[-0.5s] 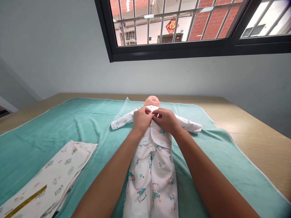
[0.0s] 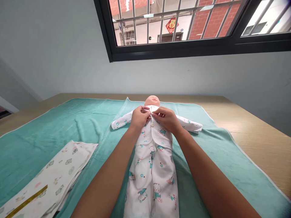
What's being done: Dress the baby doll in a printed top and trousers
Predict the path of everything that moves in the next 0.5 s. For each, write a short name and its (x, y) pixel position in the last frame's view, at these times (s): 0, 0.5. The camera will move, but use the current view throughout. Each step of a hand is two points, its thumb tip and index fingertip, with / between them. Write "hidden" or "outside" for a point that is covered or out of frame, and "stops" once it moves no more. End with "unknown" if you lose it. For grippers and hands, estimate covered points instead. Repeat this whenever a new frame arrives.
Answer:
right hand: (154, 114)/(155, 117) (159, 107)/(157, 111)

